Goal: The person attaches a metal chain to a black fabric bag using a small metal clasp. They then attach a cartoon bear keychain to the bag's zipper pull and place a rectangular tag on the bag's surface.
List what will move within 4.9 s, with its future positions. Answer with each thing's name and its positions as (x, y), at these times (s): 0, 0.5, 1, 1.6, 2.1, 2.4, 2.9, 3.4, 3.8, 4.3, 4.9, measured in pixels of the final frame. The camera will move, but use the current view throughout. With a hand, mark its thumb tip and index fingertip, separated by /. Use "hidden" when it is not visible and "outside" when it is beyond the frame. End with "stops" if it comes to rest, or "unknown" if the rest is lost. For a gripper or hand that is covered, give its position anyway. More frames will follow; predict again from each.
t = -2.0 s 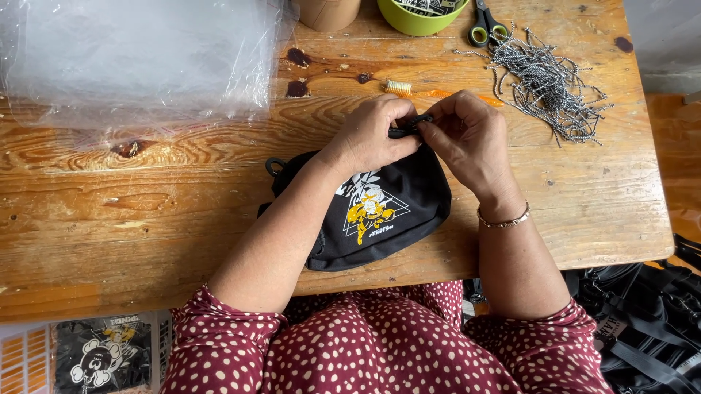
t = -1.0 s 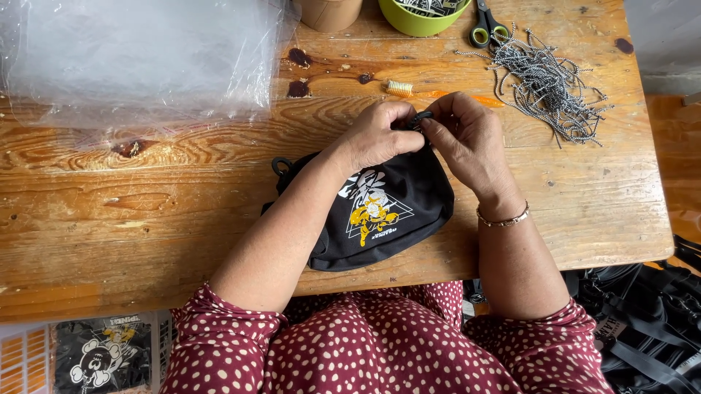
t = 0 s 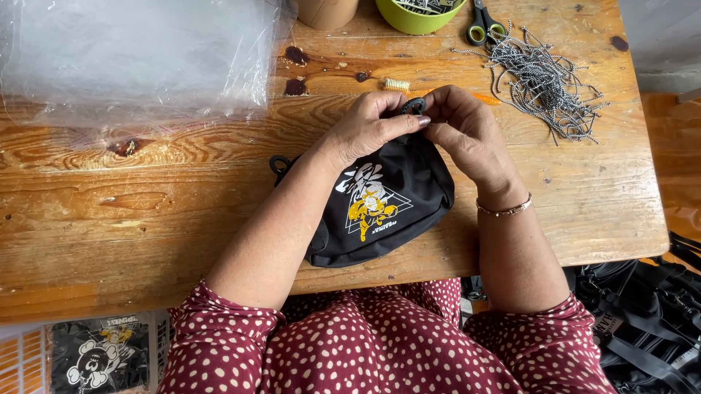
left hand: (420, 126)/(412, 126) (416, 126)/(412, 123) (416, 127)/(399, 116) (409, 121)/(402, 124) (408, 123)/(401, 126) (409, 123)/(399, 129) (413, 119)/(404, 124) (414, 114)/(408, 118) (417, 124)/(413, 126) (413, 121)/(408, 126) (414, 124)/(406, 124)
right hand: (421, 130)/(417, 107) (424, 128)/(419, 103) (424, 126)/(418, 109) (419, 130)/(416, 115) (415, 130)/(414, 114) (405, 131)/(412, 111) (404, 127)/(413, 111) (410, 124)/(416, 107) (416, 134)/(423, 120) (412, 133)/(414, 115) (409, 133)/(405, 112)

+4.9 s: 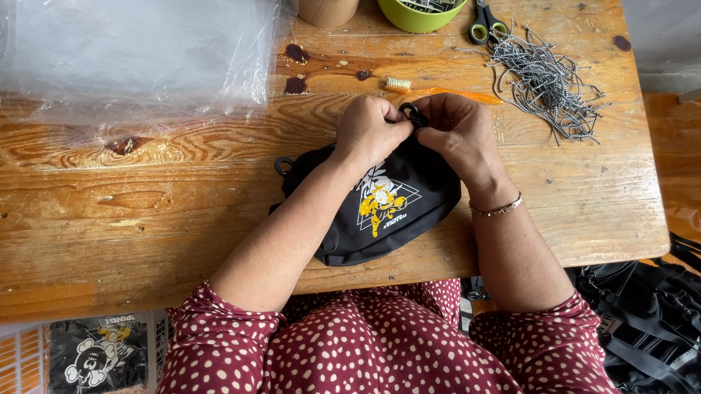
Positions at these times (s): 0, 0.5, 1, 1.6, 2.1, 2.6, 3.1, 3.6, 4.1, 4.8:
left hand: (415, 123)/(407, 124) (415, 120)/(407, 121) (418, 122)/(409, 121) (415, 116)/(406, 124) (413, 121)/(402, 131) (411, 119)/(400, 132) (406, 121)/(397, 136) (403, 115)/(398, 128) (408, 121)/(403, 133) (407, 121)/(396, 136)
right hand: (410, 132)/(407, 111) (415, 132)/(411, 109) (419, 135)/(413, 109) (416, 129)/(418, 104) (430, 134)/(428, 111) (418, 134)/(420, 109) (431, 137)/(428, 114) (415, 132)/(412, 108) (411, 141)/(417, 123) (419, 136)/(424, 127)

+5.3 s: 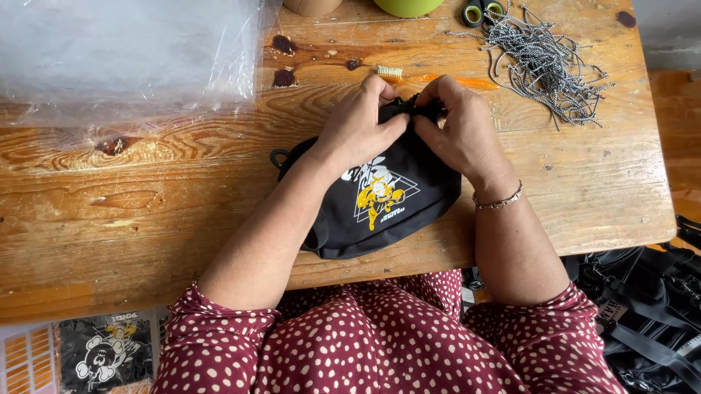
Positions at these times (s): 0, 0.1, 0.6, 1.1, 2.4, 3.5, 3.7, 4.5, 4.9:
black fabric bag with cartoon print: (373, 184) (379, 177) (382, 170) (378, 170) (381, 152) (386, 139) (383, 141) (380, 149) (380, 149)
left hand: (411, 114)/(393, 98) (404, 133)/(384, 104) (395, 122)/(375, 113) (429, 149)/(402, 90) (411, 184)/(367, 110) (390, 157)/(375, 112) (389, 148)/(373, 112) (366, 104)/(362, 89) (292, 34)/(285, 12)
right hand: (419, 122)/(422, 105) (428, 114)/(426, 102) (416, 101)/(428, 60) (395, 104)/(409, 62) (376, 115)/(405, 67) (389, 115)/(405, 77) (385, 115)/(401, 77) (371, 62)/(372, 53) outside

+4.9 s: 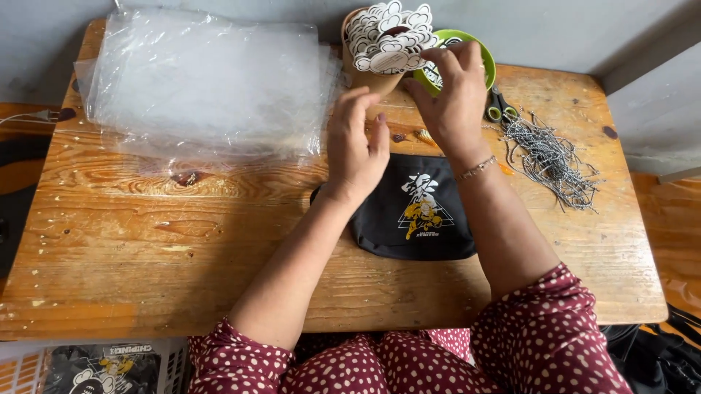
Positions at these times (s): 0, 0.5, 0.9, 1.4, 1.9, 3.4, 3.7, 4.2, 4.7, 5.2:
cartoon bear skull tag: hidden hidden hidden hidden (427, 157) (436, 175) (425, 190) (427, 187) (427, 182) (431, 179)
black-and-white cord: hidden hidden hidden hidden hidden hidden hidden (503, 150) (469, 163) (452, 165)
left hand: (378, 114)/(376, 99) (380, 117)/(375, 103) (384, 117)/(386, 113) (356, 90)/(413, 124) (426, 166)/(422, 149) (426, 187)/(424, 174) (428, 179)/(424, 173) (430, 176)/(426, 171) (426, 169)/(424, 162) (429, 169)/(432, 159)
right hand: (405, 79)/(426, 52) (410, 64)/(428, 56) (422, 58)/(430, 55) (450, 109)/(453, 116) (446, 162)/(452, 152) (452, 169)/(455, 167) (447, 166)/(443, 176) (506, 163)/(509, 161) (475, 168)/(471, 162) (452, 169)/(451, 166)

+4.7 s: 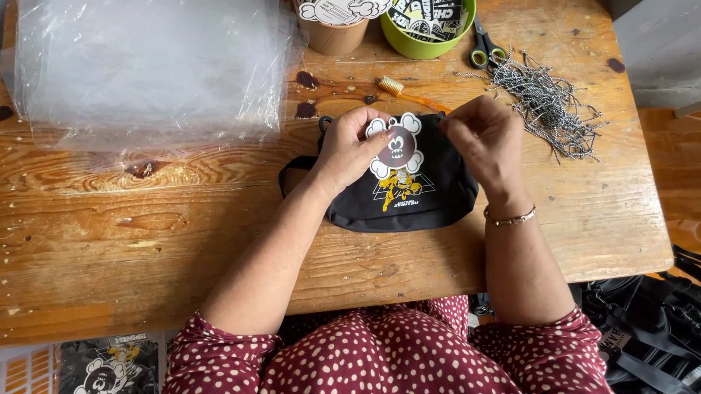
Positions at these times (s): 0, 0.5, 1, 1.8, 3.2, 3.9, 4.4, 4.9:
cartoon bear skull tag: (395, 147) (398, 143) (401, 137) (408, 140) (406, 141) (411, 147) (409, 149) (406, 153)
black-and-white cord: (441, 118) (421, 124) (410, 133) stops
left hand: (392, 131)/(391, 124) (395, 132)/(397, 120) (398, 132)/(405, 120) (407, 140)/(415, 126) (401, 133)/(409, 122) (409, 143)/(418, 131) stops
right hand: (449, 124)/(444, 117) (421, 128)/(420, 124) (413, 136)/(414, 132) (417, 131)/(421, 130) (418, 129)/(420, 131) (423, 129)/(425, 135) (425, 126)/(427, 130) (415, 128)/(419, 132)

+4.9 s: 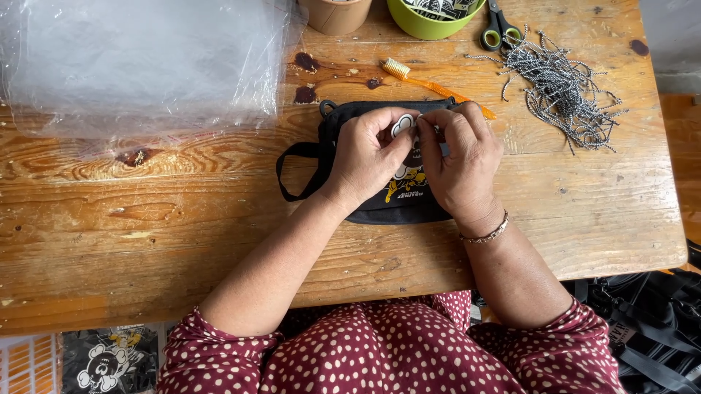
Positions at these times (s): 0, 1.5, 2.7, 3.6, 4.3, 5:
cartoon bear skull tag: (412, 142) (416, 158) (411, 161) (394, 173) (391, 178) (397, 182)
black-and-white cord: (419, 118) (415, 125) (417, 125) (388, 132) (391, 128) (415, 132)
left hand: (411, 131)/(421, 119) (406, 119)/(416, 122) (421, 133)/(425, 139) (394, 92)/(392, 101) (393, 107)/(404, 95) (418, 136)/(430, 135)
right hand: (422, 116)/(427, 121) (416, 128)/(423, 123) (418, 130)/(423, 126) (392, 146)/(394, 142) (412, 145)/(400, 144) (428, 123)/(421, 118)

